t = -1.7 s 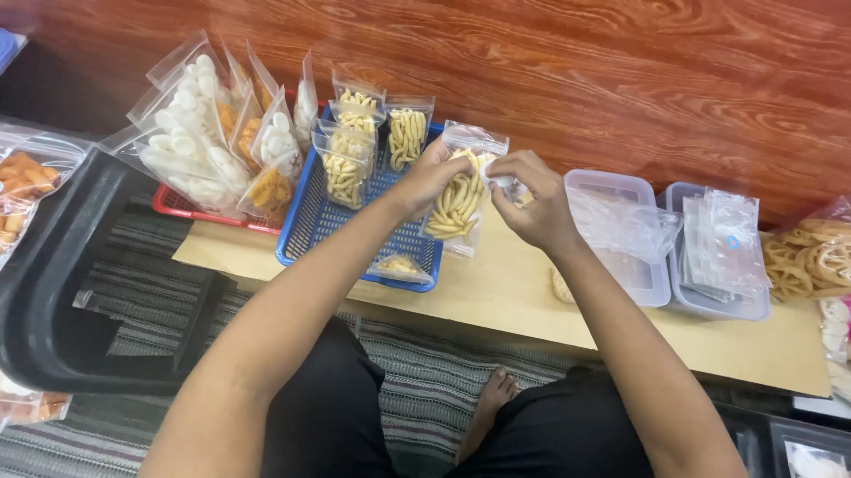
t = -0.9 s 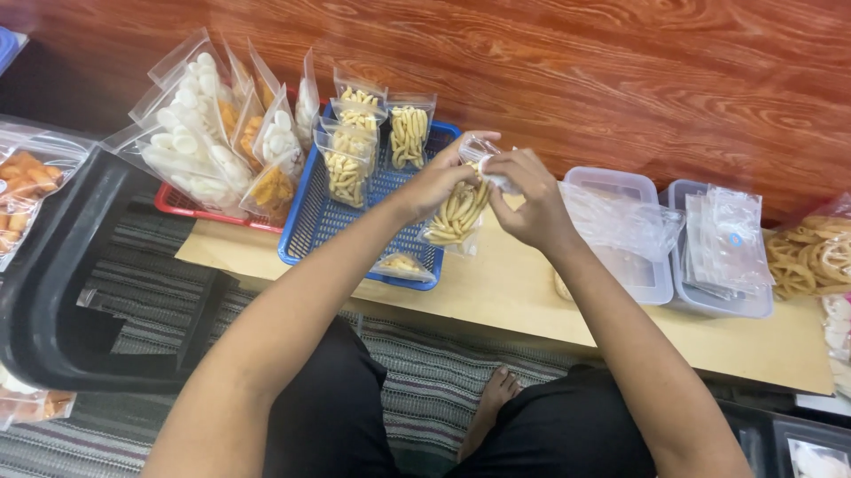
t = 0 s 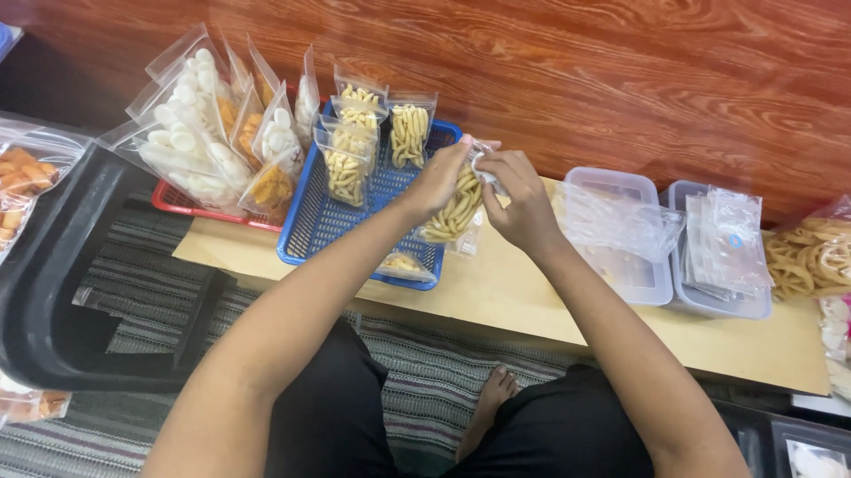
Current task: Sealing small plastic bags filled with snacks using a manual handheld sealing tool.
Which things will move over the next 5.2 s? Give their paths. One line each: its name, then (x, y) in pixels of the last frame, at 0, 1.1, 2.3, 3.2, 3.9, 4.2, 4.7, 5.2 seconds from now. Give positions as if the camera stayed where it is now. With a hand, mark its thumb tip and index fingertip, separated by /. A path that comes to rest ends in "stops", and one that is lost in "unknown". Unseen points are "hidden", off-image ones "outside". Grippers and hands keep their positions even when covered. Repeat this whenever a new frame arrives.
clear zip bag of yellow snack sticks: (460, 197) (459, 184) (456, 186) (454, 190) (451, 185) (446, 177) stops
crumpled white tissue: (487, 175) (491, 174) (487, 183) (482, 201) (480, 210) (481, 213) (479, 207) (472, 210)
left hand: (477, 128)/(503, 156) (457, 126)/(477, 127) (450, 118)/(476, 149) (447, 134)/(462, 163) (441, 131)/(453, 153) (426, 126)/(448, 148) (427, 122)/(447, 144) (433, 125)/(449, 148)
right hand: (485, 179)/(475, 170) (457, 209)/(447, 203) (457, 220)/(445, 217) (476, 203)/(462, 196) (469, 216)/(463, 210) (469, 216)/(462, 209) (471, 212)/(463, 204) (465, 215)/(454, 208)

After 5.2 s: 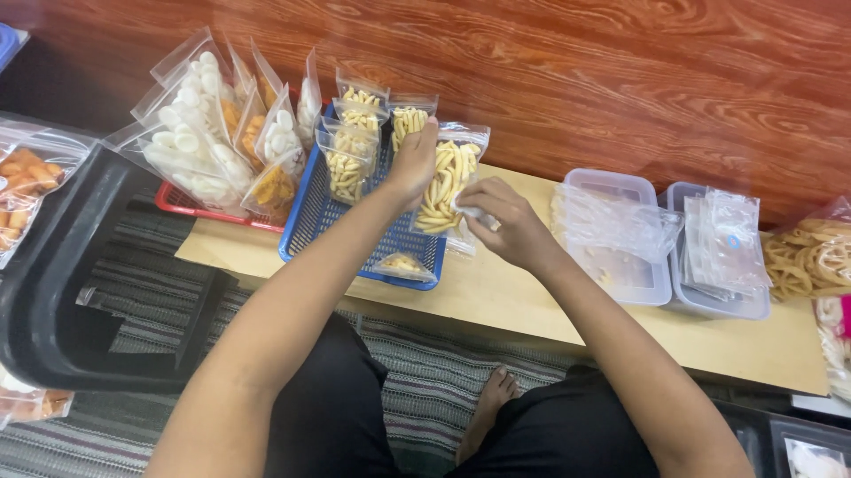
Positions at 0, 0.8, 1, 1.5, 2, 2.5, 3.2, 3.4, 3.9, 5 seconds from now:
crumpled white tissue: (472, 210) (468, 224) (471, 209) (486, 185) (495, 182) (470, 212) (478, 206) (472, 210) (471, 212) (479, 219)
left hand: (434, 127)/(449, 149) (441, 126)/(460, 151) (441, 125)/(462, 148) (448, 132)/(462, 144) (450, 126)/(473, 115) (440, 129)/(463, 120) (442, 126)/(467, 123) (440, 126)/(460, 132) (437, 120)/(450, 129) (443, 117)/(460, 131)
right hand: (465, 215)/(454, 208) (457, 228)/(447, 220) (468, 208)/(456, 200) (458, 222)/(447, 222) (460, 213)/(445, 209) (451, 240)/(431, 245) (454, 237)/(436, 240) (457, 232)/(443, 232) (458, 232)/(447, 232) (474, 224)/(464, 219)

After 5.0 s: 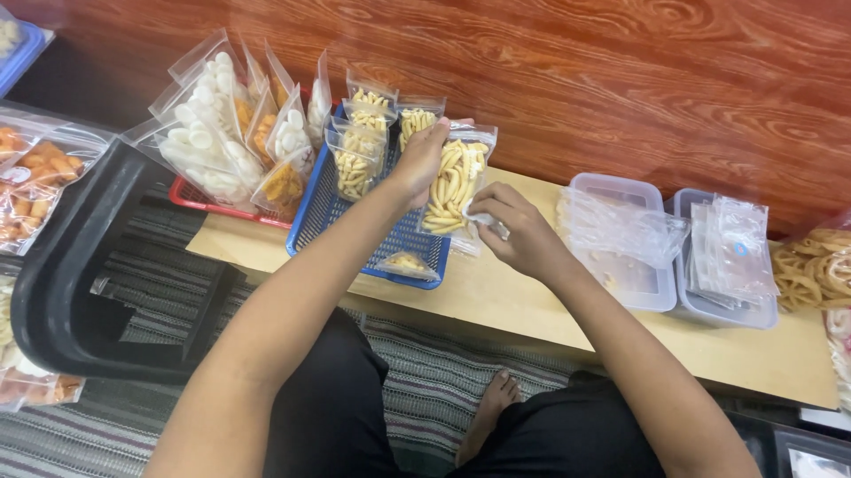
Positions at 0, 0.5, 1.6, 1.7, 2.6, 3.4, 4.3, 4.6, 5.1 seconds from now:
clear zip bag of yellow snack sticks: (456, 181) (457, 181) (460, 186) (461, 188) (466, 188) (468, 190) (484, 191) (504, 173) (477, 187)
crumpled white tissue: (483, 219) (481, 223) (485, 205) (486, 203) (477, 208) (465, 231) (507, 213) (523, 204) (514, 221)
left hand: (449, 117)/(466, 132) (453, 116)/(471, 131) (443, 128)/(455, 141) (449, 129)/(461, 141) (451, 140)/(467, 152) (456, 137)/(474, 151) (467, 135)/(487, 144) (523, 180)/(478, 133) (490, 177)/(486, 160)
right hand: (478, 223)/(467, 218) (475, 233)/(467, 225) (477, 213)/(467, 205) (472, 215)/(462, 210) (468, 223)/(461, 216) (460, 247)/(452, 240) (464, 220)/(477, 192) (485, 206)/(505, 183) (497, 195)/(496, 197)

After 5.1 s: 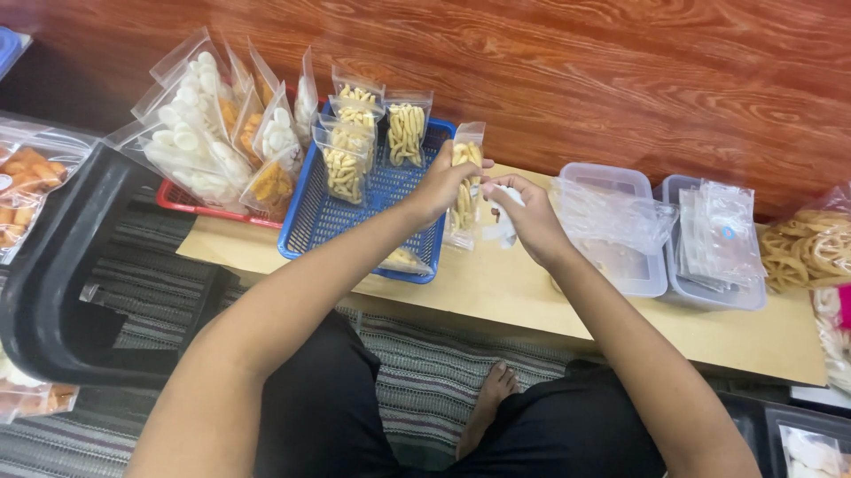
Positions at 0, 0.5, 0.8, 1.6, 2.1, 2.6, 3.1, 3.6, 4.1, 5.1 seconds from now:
clear zip bag of yellow snack sticks: (465, 181) (461, 180) (475, 186) (473, 191) (471, 191) (470, 193) (467, 198) (465, 199) (462, 202) (470, 193)
crumpled white tissue: (503, 212) (536, 164) (510, 157) (491, 164) (511, 160) (493, 162) (485, 170) (485, 168) (478, 171) (516, 163)
left hand: (478, 170)/(473, 153) (474, 163)/(473, 153) (499, 174)/(499, 149) (506, 188)/(505, 150) (501, 187)/(506, 149) (502, 191)/(504, 163) (503, 202)/(505, 180) (503, 200)/(505, 181) (500, 200)/(504, 186) (501, 189)/(505, 165)
right hand: (485, 187)/(484, 189) (518, 168)/(535, 145) (504, 156)/(510, 137) (486, 173)/(482, 160) (507, 164)/(504, 151) (490, 169)/(483, 154) (483, 173)/(476, 163) (481, 173)/(473, 160) (476, 178)/(475, 159) (510, 167)/(513, 156)

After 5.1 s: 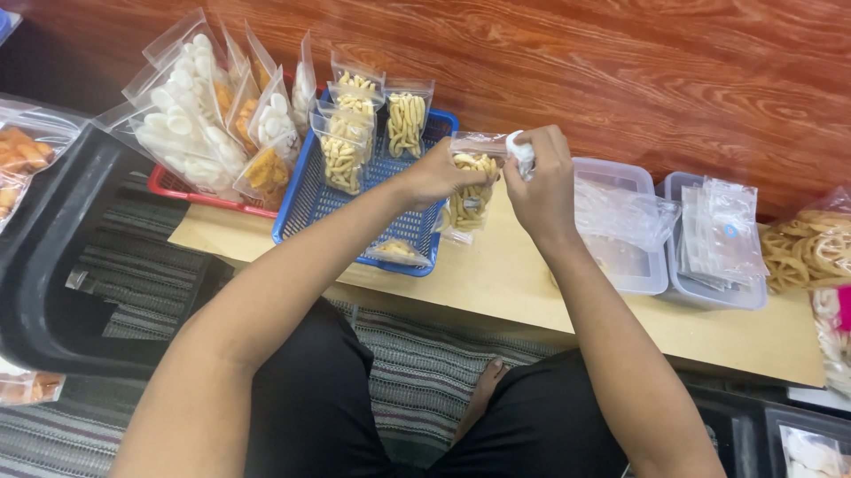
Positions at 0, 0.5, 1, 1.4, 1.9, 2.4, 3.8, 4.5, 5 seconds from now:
clear zip bag of yellow snack sticks: (472, 183) (469, 184) (468, 190) (468, 191) (469, 186) (472, 178) (468, 189) (467, 183) (459, 196)
crumpled white tissue: (520, 153) (497, 156) (499, 158) (496, 157) (493, 156) (513, 154) (493, 149) (499, 152) (474, 165)
left hand: (505, 179)/(509, 155) (495, 184)/(501, 162) (504, 195)/(512, 174) (504, 194)/(512, 175) (505, 191)/(509, 171) (499, 179)/(506, 149) (501, 193)/(508, 166) (500, 185)/(495, 168) (487, 186)/(479, 157)
right hand: (514, 156)/(517, 145) (492, 163)/(487, 154) (495, 163)/(486, 153) (495, 161)/(484, 154) (489, 162)/(481, 152) (505, 158)/(499, 145) (494, 156)/(481, 144) (491, 160)/(484, 148) (477, 179)/(460, 170)

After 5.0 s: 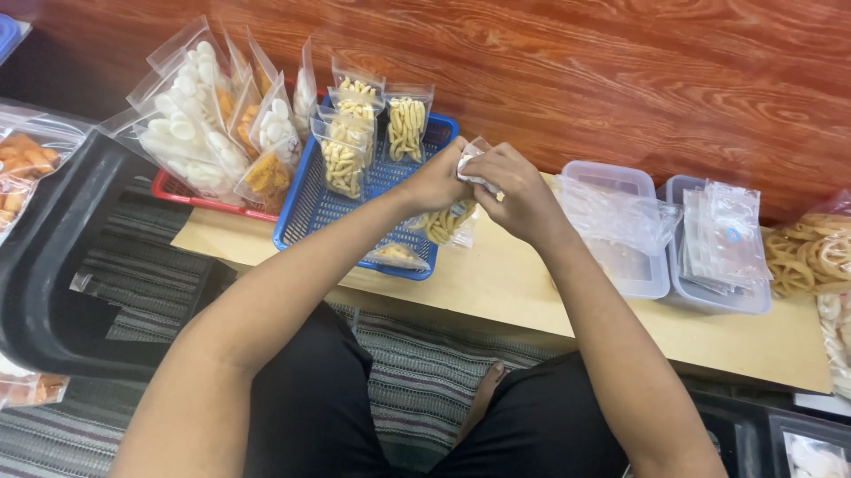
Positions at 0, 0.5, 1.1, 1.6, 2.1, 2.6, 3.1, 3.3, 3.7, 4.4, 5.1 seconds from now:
clear zip bag of yellow snack sticks: (457, 199) (459, 198) (460, 193) (458, 190) (458, 188) (458, 183) (459, 179) (458, 179) (456, 179) (448, 168) (436, 164)
crumpled white tissue: (472, 169) (478, 160) (503, 163) (492, 186) (498, 164) (489, 184) (498, 158) (491, 188) (493, 185) (475, 195) (461, 208)
left hand: (485, 189)/(477, 161) (491, 190)/(481, 156) (495, 213)/(493, 153) (458, 123)/(466, 176) (463, 119)/(456, 174) (454, 113)/(452, 168) (449, 108)/(446, 164) (449, 107)/(445, 162) (447, 105)/(445, 159) (432, 101)/(444, 147) (416, 91)/(414, 138)
right hand: (475, 182)/(458, 174) (486, 169)/(474, 159) (498, 166)/(490, 156) (478, 181)/(467, 176) (492, 166)/(483, 158) (473, 185)/(467, 175) (492, 165)/(488, 154) (476, 190)/(468, 181) (482, 188)/(472, 180) (464, 196)/(453, 189) (451, 211)/(444, 207)

